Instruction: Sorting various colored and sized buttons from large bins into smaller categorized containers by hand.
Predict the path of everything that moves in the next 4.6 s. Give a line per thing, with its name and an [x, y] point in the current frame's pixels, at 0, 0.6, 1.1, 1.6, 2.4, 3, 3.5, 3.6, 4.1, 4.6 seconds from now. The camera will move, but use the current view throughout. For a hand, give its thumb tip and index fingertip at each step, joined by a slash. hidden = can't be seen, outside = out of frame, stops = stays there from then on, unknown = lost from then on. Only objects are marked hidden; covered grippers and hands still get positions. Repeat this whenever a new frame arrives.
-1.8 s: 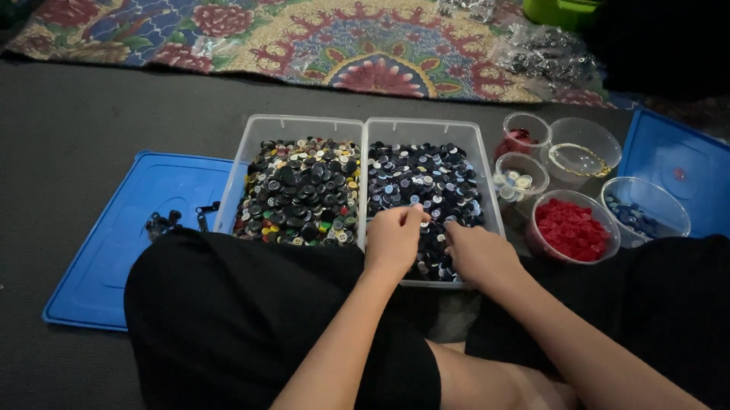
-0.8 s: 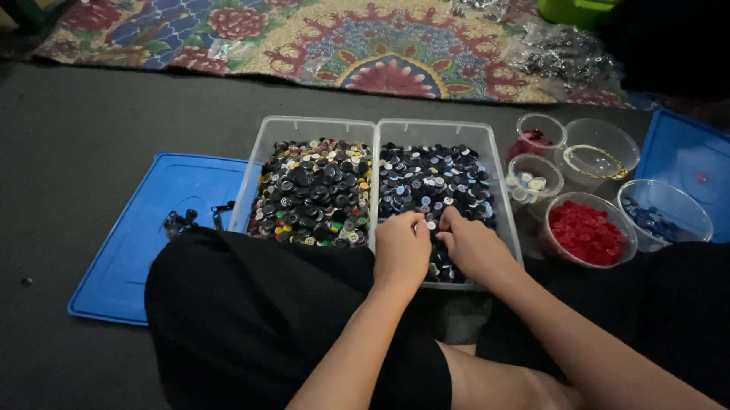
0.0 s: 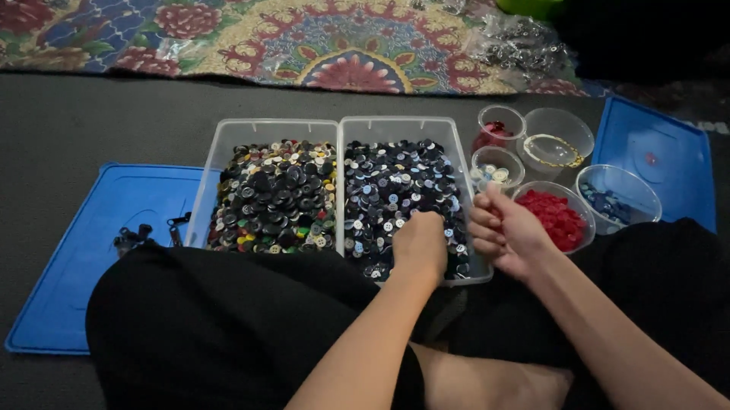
left hand: [434, 237]/[434, 238] [177, 174]/[172, 183] [386, 240]/[382, 241] [364, 223]/[369, 231] [355, 222]/[362, 229] [348, 212]/[351, 219] [149, 210]/[135, 206] [164, 186]/[154, 190] [324, 220]/[310, 220] [379, 231]/[380, 234]
right hand: [488, 184]/[487, 202] [426, 236]/[445, 257] [416, 267]/[424, 273] [422, 262]/[427, 272] [421, 262]/[429, 271] [420, 259]/[426, 270] [412, 278]/[431, 287] [403, 281]/[415, 288] [401, 177]/[410, 192] [397, 220]/[406, 208]

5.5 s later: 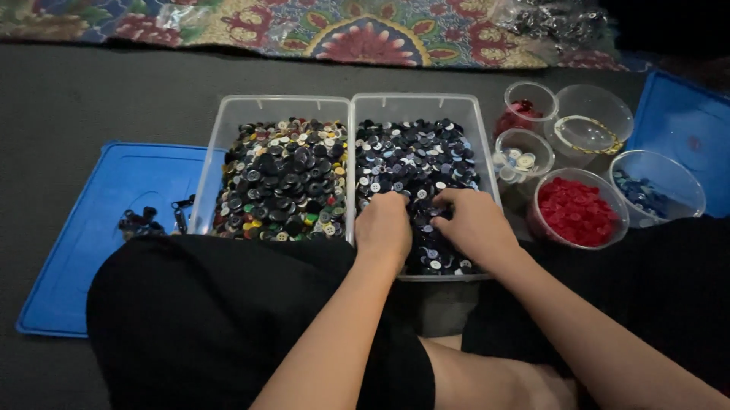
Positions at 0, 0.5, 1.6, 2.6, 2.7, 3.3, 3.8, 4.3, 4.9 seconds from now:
left hand: [396, 214]/[408, 208] [398, 232]/[396, 237] [398, 245]/[405, 245] [401, 229]/[405, 227] [404, 225]/[409, 222] [402, 219]/[394, 229] [419, 217]/[420, 217] [439, 213]/[447, 215] [425, 234]/[420, 237]
right hand: [438, 222]/[435, 206] [435, 233]/[430, 216] [422, 242]/[418, 238] [465, 203]/[488, 228] [494, 196]/[496, 212] [463, 188]/[456, 220] [435, 222]/[434, 226] [500, 174]/[503, 205] [455, 265]/[460, 261]

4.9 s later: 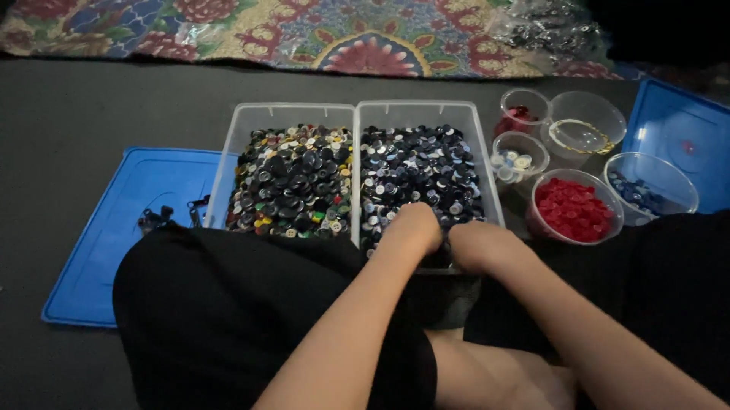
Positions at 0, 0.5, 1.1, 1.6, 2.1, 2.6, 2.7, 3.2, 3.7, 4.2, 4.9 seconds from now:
left hand: [427, 227]/[422, 230] [392, 208]/[386, 206] [391, 176]/[379, 163] [445, 233]/[437, 242] [389, 171]/[389, 177] [399, 172]/[405, 183] [400, 174]/[407, 185] [402, 174]/[408, 186] [416, 175]/[417, 182] [417, 168]/[418, 176] [412, 205]/[417, 224]
right hand: [456, 258]/[461, 255] [471, 175]/[463, 196] [476, 157]/[457, 175] [433, 159]/[432, 163] [447, 192]/[448, 197] [438, 204]/[440, 193] [437, 200]/[438, 190] [437, 190]/[437, 184] [445, 194]/[444, 192] [466, 173]/[469, 191] [480, 184]/[474, 209]

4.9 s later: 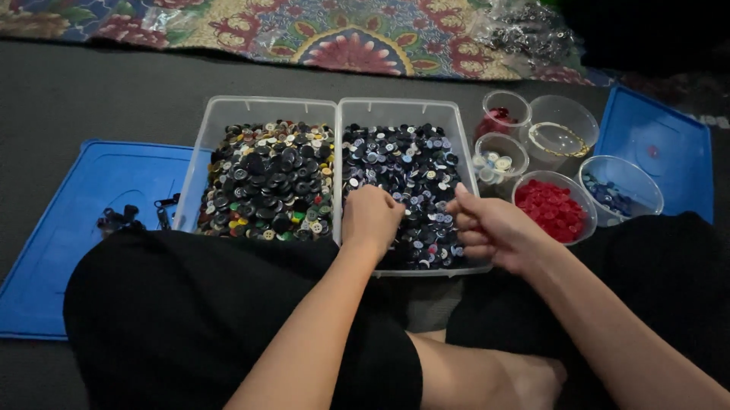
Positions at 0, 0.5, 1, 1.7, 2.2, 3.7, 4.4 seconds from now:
small silver metal ring button: hidden [412, 207] [385, 175] [245, 169] [140, 165] stops
left hand: [393, 204]/[398, 224] [406, 210]/[402, 218] [382, 175]/[384, 189] [159, 156]/[147, 164] [400, 209]/[404, 216] [363, 194]/[363, 218] [390, 214]/[386, 214]
right hand: [461, 183]/[456, 208] [451, 195]/[436, 209] [421, 219]/[419, 207] [417, 220]/[419, 212] [473, 182]/[468, 191] [430, 231]/[423, 215] [479, 180]/[476, 192]

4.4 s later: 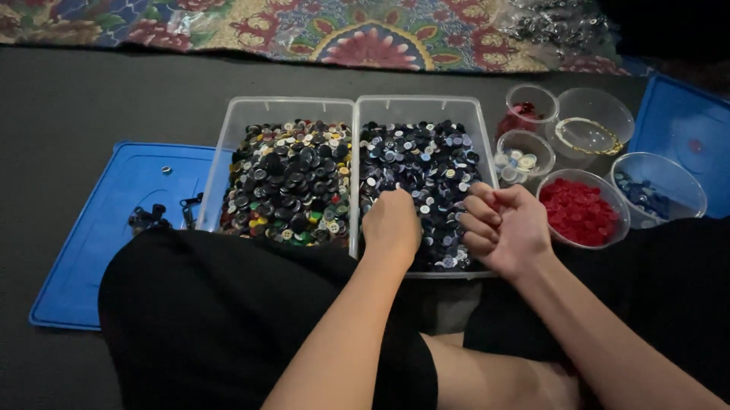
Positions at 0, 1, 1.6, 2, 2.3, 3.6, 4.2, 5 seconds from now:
left hand: [408, 219]/[404, 218] [420, 211]/[423, 222] [443, 246]/[444, 246] [426, 222]/[429, 219] [407, 207]/[405, 212] [408, 174]/[422, 194] [415, 196]/[411, 204] [417, 203]/[414, 211]
right hand: [501, 186]/[498, 198] [429, 207]/[430, 206] [486, 171]/[481, 176] [465, 177]/[460, 205] [461, 227]/[459, 215] [496, 158]/[498, 182] [447, 225]/[446, 215] [446, 218]/[442, 213]

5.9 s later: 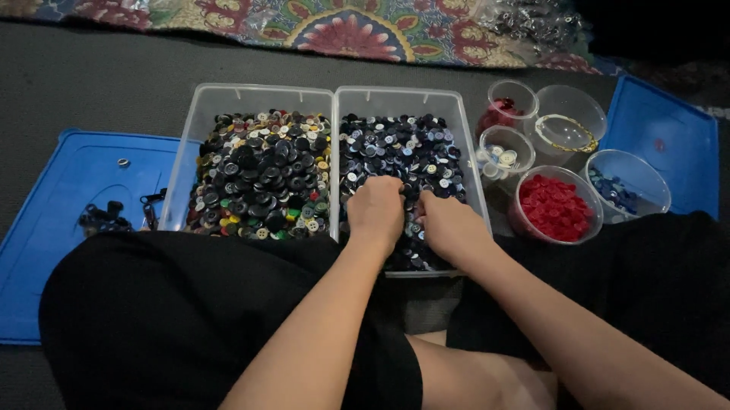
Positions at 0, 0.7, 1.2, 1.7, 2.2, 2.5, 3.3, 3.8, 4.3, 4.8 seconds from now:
left hand: [397, 194]/[398, 198] [390, 192]/[395, 202] [396, 177]/[396, 185] [358, 153]/[363, 169] [379, 169]/[392, 178] [406, 205]/[410, 202] [421, 200]/[431, 206] [417, 182]/[417, 191] [415, 175]/[412, 179] [378, 159]/[378, 172]
right hand: [422, 220]/[425, 209] [419, 224]/[420, 216] [419, 216]/[418, 213] [461, 174]/[457, 196] [394, 230]/[385, 232] [441, 195]/[437, 202] [441, 240]/[441, 242] [448, 216]/[452, 220] [428, 220]/[426, 218] [442, 196]/[447, 180]

